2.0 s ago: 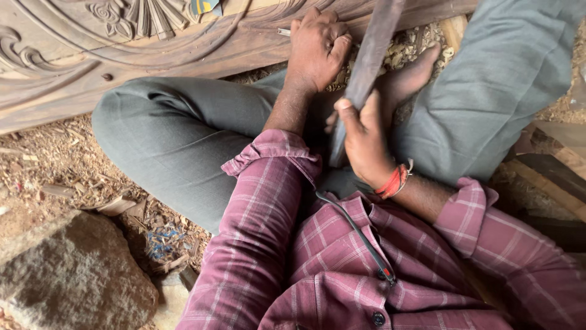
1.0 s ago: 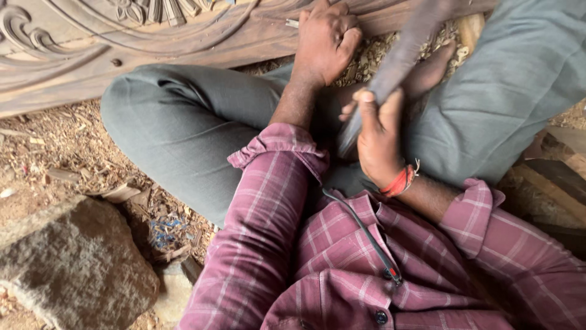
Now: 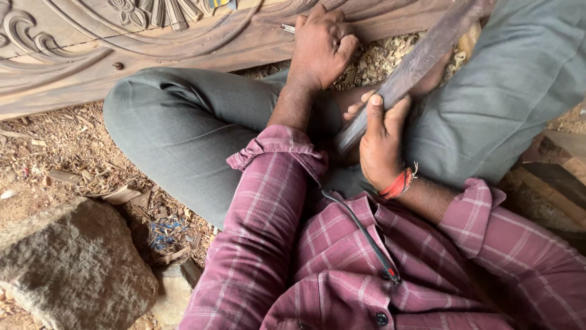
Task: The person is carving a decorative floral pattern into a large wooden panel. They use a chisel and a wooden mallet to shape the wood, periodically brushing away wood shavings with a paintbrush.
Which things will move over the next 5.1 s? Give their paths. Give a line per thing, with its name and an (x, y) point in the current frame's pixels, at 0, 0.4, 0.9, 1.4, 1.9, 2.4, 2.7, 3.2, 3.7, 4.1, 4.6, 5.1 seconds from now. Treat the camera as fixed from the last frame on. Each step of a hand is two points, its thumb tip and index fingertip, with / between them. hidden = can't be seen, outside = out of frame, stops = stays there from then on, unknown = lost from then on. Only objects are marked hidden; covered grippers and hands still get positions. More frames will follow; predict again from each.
dark wooden mallet stick: (418, 62) (411, 62) (411, 60) (380, 60) (358, 56) (355, 54) (373, 56) (349, 54) (349, 52) (346, 48) (345, 44) (352, 43)
thin metal chisel: (289, 28) (288, 28) (284, 28) (280, 28) (275, 27) (272, 27) (272, 27) (267, 27) (264, 27) (263, 27) (263, 24) (274, 21)
left hand: (353, 42)/(348, 42) (351, 41)/(344, 44) (347, 40)/(342, 44) (343, 36)/(337, 41) (340, 33)/(333, 39) (336, 29)/(327, 38) (335, 31)/(327, 41) (334, 28)/(322, 39) (329, 25)/(320, 38) (327, 25)/(320, 34) (324, 20)/(319, 23) (318, 43)/(320, 20)
right hand: (373, 100)/(372, 99) (370, 99)/(370, 96) (366, 98)/(368, 94) (348, 101)/(357, 87) (341, 100)/(345, 89) (338, 102)/(343, 90) (340, 101)/(350, 86) (340, 102)/(348, 85) (332, 99)/(339, 80) (331, 99)/(339, 79) (331, 101)/(342, 76) (340, 97)/(348, 64)

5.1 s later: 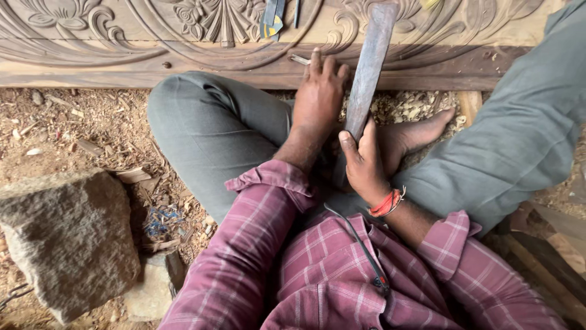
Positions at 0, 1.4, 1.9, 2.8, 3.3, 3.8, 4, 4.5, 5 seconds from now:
dark wooden mallet stick: (363, 90) (418, 65) (424, 49) (406, 57) (402, 60) (405, 55) (404, 58) (405, 58) outside
thin metal chisel: (301, 60) (310, 56) (310, 55) (308, 55) (306, 54) (305, 54) (305, 55) (304, 52) outside
left hand: (335, 84)/(340, 67) (340, 86)/(346, 78) (340, 84)/(346, 75) (335, 83)/(340, 78) (331, 85)/(338, 79) (329, 86)/(336, 81) (331, 87)/(337, 84) (327, 88)/(337, 85) outside
right hand: (344, 132)/(357, 107) (425, 43)/(423, 36) (419, 30)/(423, 28) (409, 40)/(412, 36) (408, 42)/(412, 38) (411, 40)/(410, 38) (413, 40)/(413, 39) (416, 38)/(415, 39) (528, 4)/outside

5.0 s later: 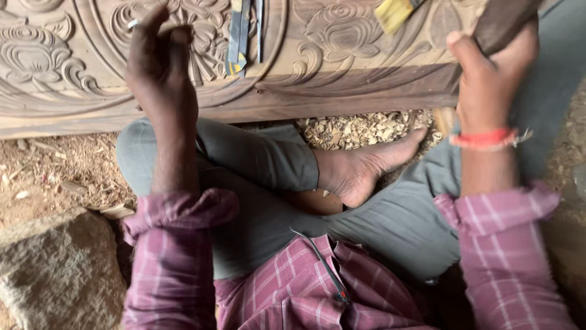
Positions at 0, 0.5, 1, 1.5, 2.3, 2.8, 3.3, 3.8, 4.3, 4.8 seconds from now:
dark wooden mallet stick: (499, 27) (505, 70) (577, 93) (531, 82) (465, 85) (461, 81) (458, 81) (455, 78) (456, 81) (474, 72)
thin metal chisel: (135, 25) (285, 111) (329, 151) (338, 144) (352, 142) stops
left hand: (182, 33)/(171, 11) (295, 115)/(297, 100) (336, 141)/(343, 134) (343, 144)/(350, 133) (352, 150)/(358, 135) (351, 149)/(354, 133) (352, 149)/(355, 135) (351, 147)/(350, 136) (351, 148)/(356, 143) (349, 149)/(355, 146)
right hand: (454, 43)/(486, 23) (451, 87)/(470, 77) (499, 98)/(515, 85) (487, 91)/(493, 72) (439, 88)/(443, 88) (432, 88)/(438, 88) (429, 89)/(434, 88) (429, 87)/(432, 86) (425, 89)/(434, 84) (438, 86)/(448, 78)

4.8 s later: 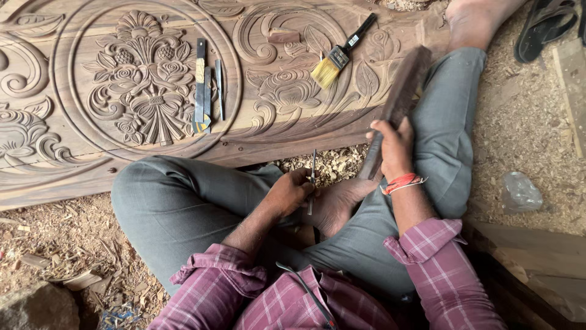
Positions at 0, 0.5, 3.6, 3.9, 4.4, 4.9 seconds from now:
dark wooden mallet stick: (396, 110) (274, 94) hidden (196, 89) stops
thin metal chisel: (312, 182) (284, 149) hidden (328, 184) (331, 180) (329, 173)
left hand: (312, 186)/(317, 182) (288, 155)/(292, 148) unknown
right hand: (373, 124)/(380, 118) (278, 124)/(282, 84) (426, 127)/(430, 135) (425, 133)/(449, 124) (409, 137)/(420, 126) (373, 136)/(375, 122)

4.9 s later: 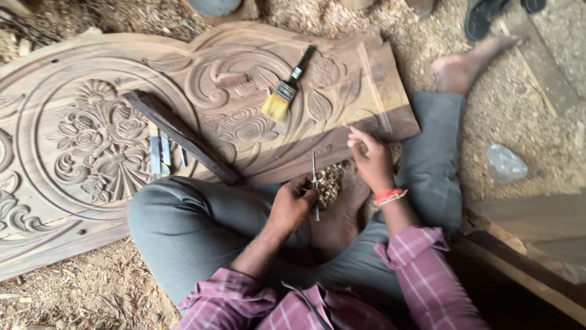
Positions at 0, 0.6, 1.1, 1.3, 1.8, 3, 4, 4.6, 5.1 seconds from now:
thin metal chisel: (315, 185) (247, 110) (254, 122) (259, 129) (262, 123) stops
paintbrush with black handle and yellow bristles: (287, 90) (292, 86) (321, 146) (361, 139) (397, 127) (370, 93) (417, 112) (401, 90) (380, 67)
left hand: (316, 190)/(319, 179) (247, 125)/(244, 113) (251, 137)/(248, 134) (254, 142)/(252, 135) (254, 139)/(254, 132) (263, 138)/(252, 130) (256, 143)/(248, 138) stops
right hand: (350, 142)/(348, 128) (285, 88)/(315, 54) (321, 146)/(327, 141) (352, 138)/(356, 139) (378, 130)/(379, 124) (360, 96)/(357, 88) (405, 108)/(411, 105) (390, 79)/(398, 70) (370, 53)/(376, 46)

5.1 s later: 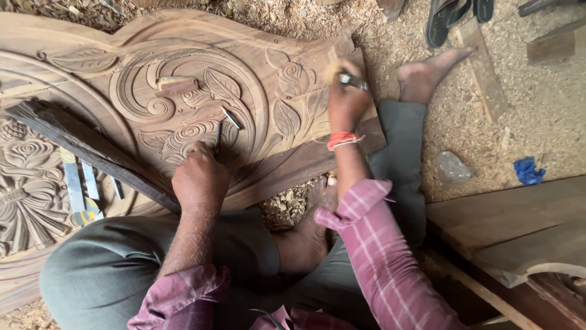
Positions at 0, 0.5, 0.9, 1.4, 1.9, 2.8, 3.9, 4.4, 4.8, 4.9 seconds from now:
thin metal chisel: (218, 139) (221, 143) (230, 141) (240, 149) (244, 148) (195, 133) (202, 156) stops
paintbrush with black handle and yellow bristles: (346, 79) (318, 72) (366, 87) (353, 127) (360, 140) stops
small reddish-brown sandpaper piece: (177, 86) (177, 86) (177, 86) (177, 86) (184, 79) (295, 180) (271, 116) (270, 108) (271, 128) (275, 112)
left hand: (210, 161)/(201, 160) (216, 165)/(210, 161) (226, 164)/(218, 161) (232, 166)/(229, 163) (235, 170)/(234, 173) (212, 146)/(198, 145) (257, 190)/(258, 186) (261, 192)/(262, 189) (264, 201)/(267, 197) (264, 200)/(265, 196)
right hand: (338, 64)/(344, 56) (300, 75)/(301, 56) (351, 74)/(358, 65) (320, 111)/(333, 88) (195, 92)/(186, 84) (295, 187)/(296, 169) (275, 128)/(263, 107) (273, 121)/(266, 110) (277, 134)/(265, 119) (279, 121)/(263, 107)

